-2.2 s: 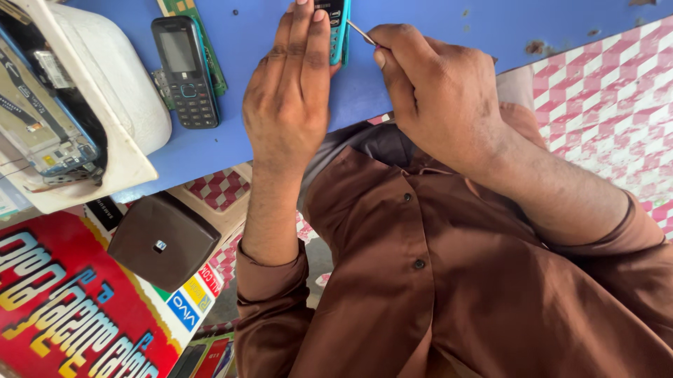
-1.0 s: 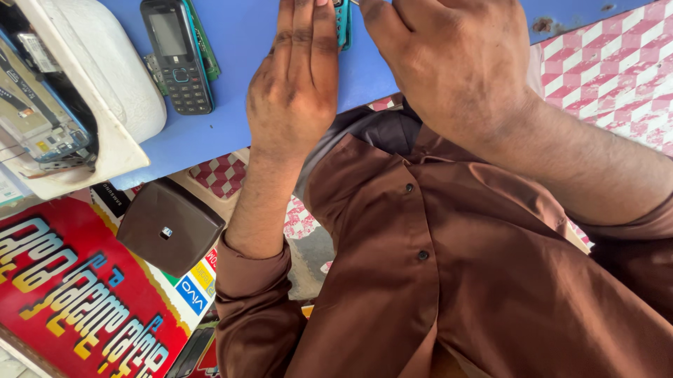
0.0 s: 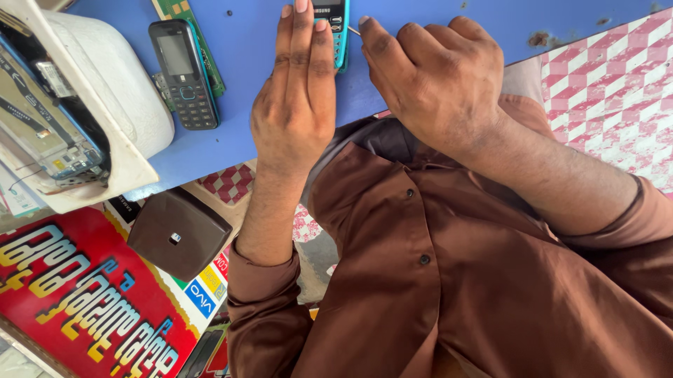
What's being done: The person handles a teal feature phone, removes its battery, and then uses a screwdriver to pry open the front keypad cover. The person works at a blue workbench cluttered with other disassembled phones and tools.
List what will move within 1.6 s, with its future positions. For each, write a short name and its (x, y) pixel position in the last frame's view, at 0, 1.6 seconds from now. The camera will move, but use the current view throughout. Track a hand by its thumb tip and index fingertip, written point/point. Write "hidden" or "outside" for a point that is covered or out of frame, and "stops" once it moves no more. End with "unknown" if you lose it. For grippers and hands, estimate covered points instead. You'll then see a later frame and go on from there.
thin purple-handled screwdriver: (359, 34) (385, 61)
left hand: (315, 54)/(316, 20) (369, 246)/(374, 237)
right hand: (368, 45)/(367, 22) (374, 60)/(373, 47)

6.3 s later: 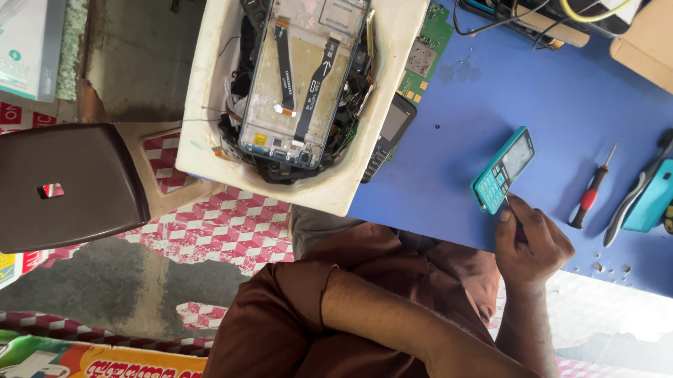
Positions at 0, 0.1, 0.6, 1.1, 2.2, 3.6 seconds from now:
teal feature phone: (503, 170) (505, 171) (508, 171) (476, 178) (485, 168) (487, 167)
thin purple-handled screwdriver: (515, 218) (518, 219) (520, 222) (488, 218) (502, 197) (485, 200)
right hand: (511, 206)/(512, 199) (512, 207)/(515, 198) (515, 208)/(517, 201) (486, 215)/(493, 205) (501, 217)/(507, 199) (481, 219)/(496, 191)

